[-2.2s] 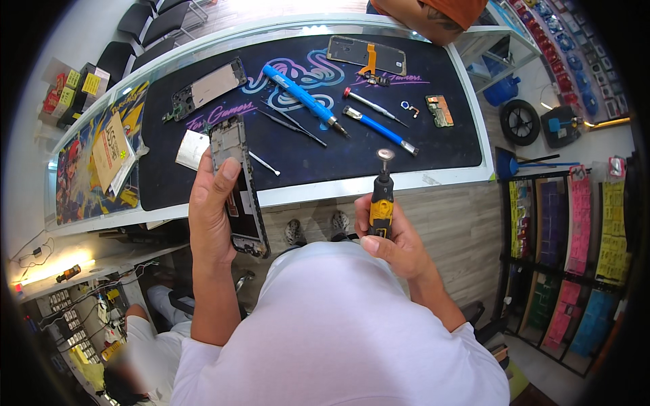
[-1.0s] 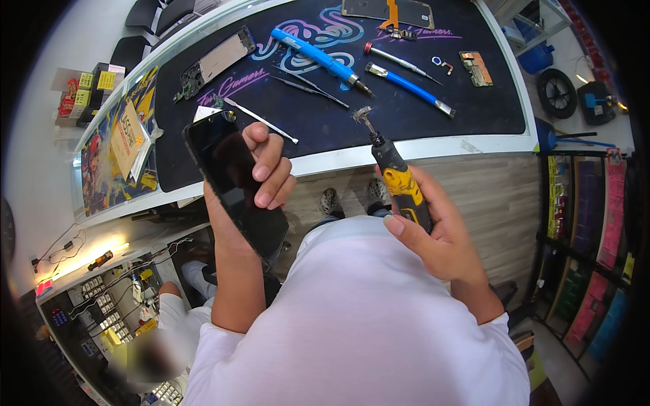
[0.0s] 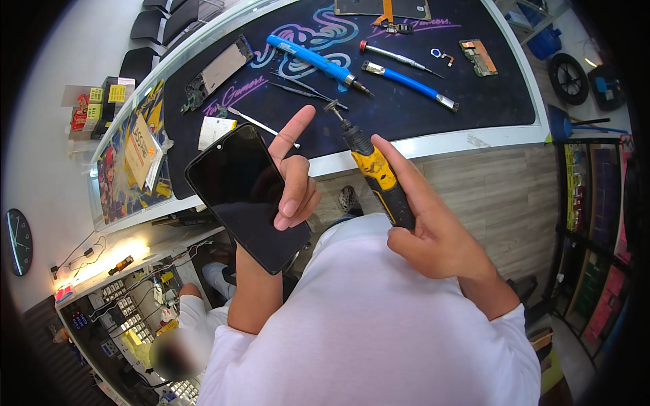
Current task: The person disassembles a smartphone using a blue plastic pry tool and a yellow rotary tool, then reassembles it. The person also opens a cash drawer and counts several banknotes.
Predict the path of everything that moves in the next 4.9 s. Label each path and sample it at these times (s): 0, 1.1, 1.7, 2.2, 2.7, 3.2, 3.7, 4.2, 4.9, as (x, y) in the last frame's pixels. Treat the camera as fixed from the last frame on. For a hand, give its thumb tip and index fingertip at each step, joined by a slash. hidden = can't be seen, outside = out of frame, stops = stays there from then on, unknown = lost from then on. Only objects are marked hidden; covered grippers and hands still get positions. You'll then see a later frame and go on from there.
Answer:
smartphone frame with black screen: (248, 196) (248, 202) (248, 198) (253, 194) (255, 201) (256, 206) (263, 209) (270, 206) (266, 194)
left hand: (233, 151)/(313, 111) (226, 152)/(313, 114) (222, 156)/(293, 112) (223, 164)/(272, 118) (233, 165)/(303, 121) (238, 170)/(308, 126) (244, 172)/(314, 128) (243, 169)/(311, 127) (226, 146)/(283, 131)
right hand: (403, 233)/(377, 142) (387, 232)/(370, 142) (396, 234)/(372, 146) (402, 238)/(371, 152) (395, 238)/(367, 152) (395, 232)/(373, 147) (398, 234)/(375, 148) (398, 230)/(374, 145) (399, 231)/(372, 143)

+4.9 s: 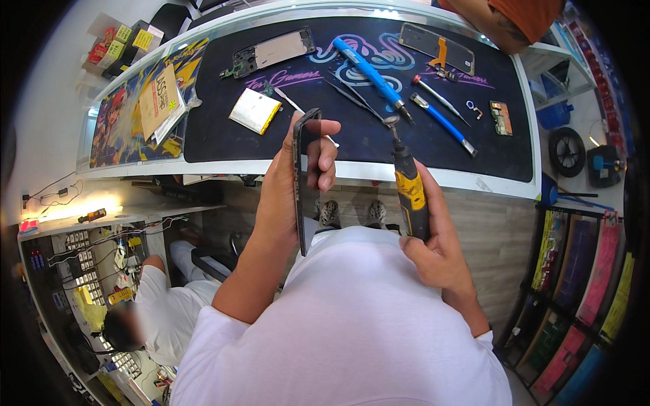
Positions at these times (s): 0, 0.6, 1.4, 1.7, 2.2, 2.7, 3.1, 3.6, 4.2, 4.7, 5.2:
smartphone frame with black screen: (307, 179) (315, 166) (325, 181) (326, 181) (329, 181) (332, 181) (329, 185) (330, 187) (335, 192) (337, 194) (329, 197)
yellow and black rotary tool: (409, 187) (400, 203) (407, 189) (405, 189) (408, 183) (412, 183) (411, 185) (408, 194) (423, 177) (430, 176) (430, 180)
left hand: (287, 121)/(338, 127) (293, 101)/(327, 129) (312, 114)/(339, 134) (314, 114)/(340, 132) (316, 114)/(343, 140) (319, 116)/(346, 139) (317, 115)/(343, 143) (321, 119)/(348, 143) (327, 128)/(359, 148) (331, 129)/(362, 150) (333, 139)/(349, 161)
right hand: (411, 243)/(409, 163) (379, 218)/(387, 196) (394, 204)/(394, 183) (391, 204)/(391, 183) (394, 191)/(396, 179) (398, 193)/(399, 180) (398, 194)/(401, 181) (398, 201)/(399, 189) (406, 189)/(409, 170) (412, 186)/(414, 169) (412, 189)/(415, 172)

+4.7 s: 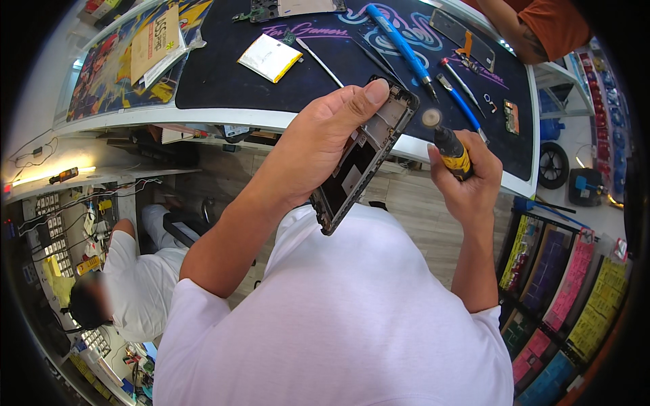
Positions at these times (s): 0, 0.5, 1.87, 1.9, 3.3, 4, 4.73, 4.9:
smartphone frame with black screen: (365, 155) (360, 157) (353, 179) (354, 181) (353, 205) (352, 203) (350, 199) (349, 195)
yellow and black rotary tool: (453, 154) (453, 158) (439, 196) (439, 196) (434, 174) (434, 168) (432, 171) (433, 188)
left hand: (375, 84)/(394, 115) (382, 93)/(382, 122) (379, 142)/(372, 146) (380, 150)/(371, 149) (383, 191)/(371, 174) (384, 191)/(370, 175) (382, 188)/(365, 170) (380, 182)/(366, 166)
right hand: (432, 161)/(439, 145) (433, 164)/(440, 148) (428, 203)/(433, 186) (427, 205)/(433, 185) (420, 182)/(426, 169) (417, 180)/(420, 153) (414, 185)/(418, 163) (415, 197)/(421, 179)

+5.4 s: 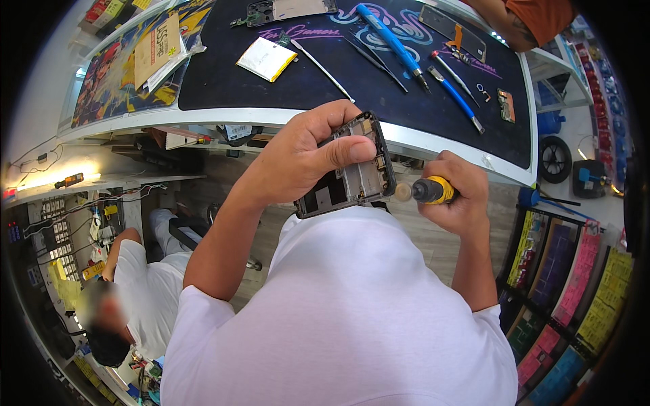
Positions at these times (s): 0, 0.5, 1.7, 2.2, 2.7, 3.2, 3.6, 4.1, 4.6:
smartphone frame with black screen: (347, 171) (354, 155) (356, 148) (356, 144) (358, 142) stops
yellow and black rotary tool: (434, 190) (431, 182) (427, 169) (420, 175) (425, 166) (426, 163) (429, 160) (437, 154) (442, 146)
left hand: (375, 148)/(365, 146) (370, 107)/(369, 121) (354, 71)/(371, 104) (357, 68)/(370, 103) (358, 67)/(372, 99) (357, 68)/(373, 98) (359, 67)/(374, 98) (359, 71)/(377, 97) (363, 78)/(381, 99)
right hand: (420, 197)/(425, 179) (417, 190)/(422, 173) (413, 176)/(416, 159) (412, 180)/(413, 164) (415, 173)/(417, 154) (411, 173)/(415, 152) (414, 169)/(418, 148) (418, 164)/(422, 142) (423, 158)/(429, 135)

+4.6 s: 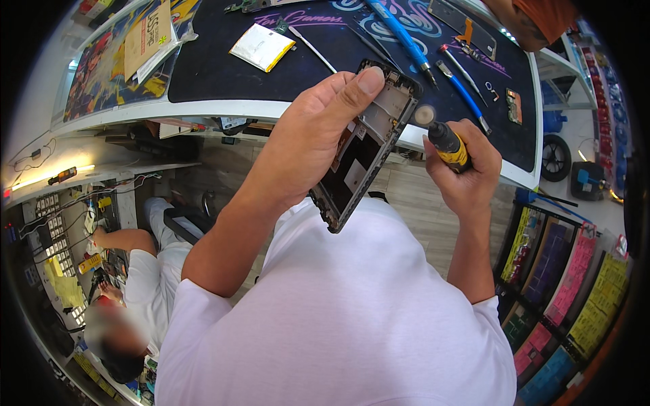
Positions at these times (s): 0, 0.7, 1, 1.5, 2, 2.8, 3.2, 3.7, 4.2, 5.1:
smartphone frame with black screen: (365, 145) (360, 145) (361, 147) (351, 137) (337, 103) (335, 100) (336, 98) (339, 98) (341, 101) (332, 77)
yellow and black rotary tool: (449, 147) (455, 147) (455, 143) (447, 150) (414, 186) (418, 168) (419, 162) (419, 147) (423, 120) (416, 173)
left hand: (369, 73)/(387, 96) (373, 69)/(380, 98) (372, 69)/(382, 100) (340, 54)/(365, 88) (313, 37)/(342, 58) (308, 24)/(345, 49) (311, 25)/(347, 50) (317, 24)/(350, 50) (319, 23)/(353, 46) (310, 6)/(341, 26)
right hand: (428, 159)/(436, 135) (433, 154)/(442, 132) (433, 151)/(441, 129) (425, 160)/(433, 139) (403, 192)/(407, 168) (411, 176)/(410, 155) (413, 168)/(413, 150) (407, 158)/(408, 132) (408, 137)/(411, 109) (411, 176)/(412, 159)

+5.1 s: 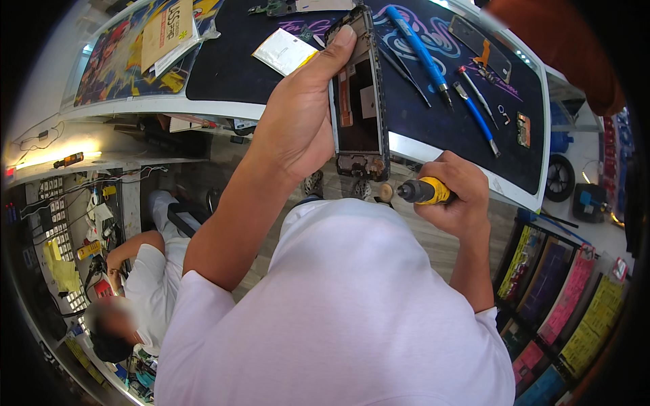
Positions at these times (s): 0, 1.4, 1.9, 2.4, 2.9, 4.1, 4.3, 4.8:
smartphone frame with black screen: (359, 95) (366, 101) (371, 102) (401, 90) (442, 93) (458, 104) (465, 105) (523, 120)
yellow and black rotary tool: (427, 191) (436, 183) (445, 173) (448, 145) (474, 154) (522, 291) (467, 329) (373, 371)
left hand: (343, 22)/(371, 45) (353, 26)/(382, 47) (359, 33)/(386, 47) (390, 29)/(409, 38) (431, 49)/(449, 56) (452, 60)/(478, 73) (462, 63)/(483, 71) (530, 79)/(543, 98)
right hand: (421, 193)/(424, 178) (426, 189)/(429, 171) (429, 184)/(435, 160) (433, 149)/(412, 138) (462, 150)/(446, 143) (521, 283)/(525, 289) (475, 320)/(476, 318) (430, 346)/(431, 343)

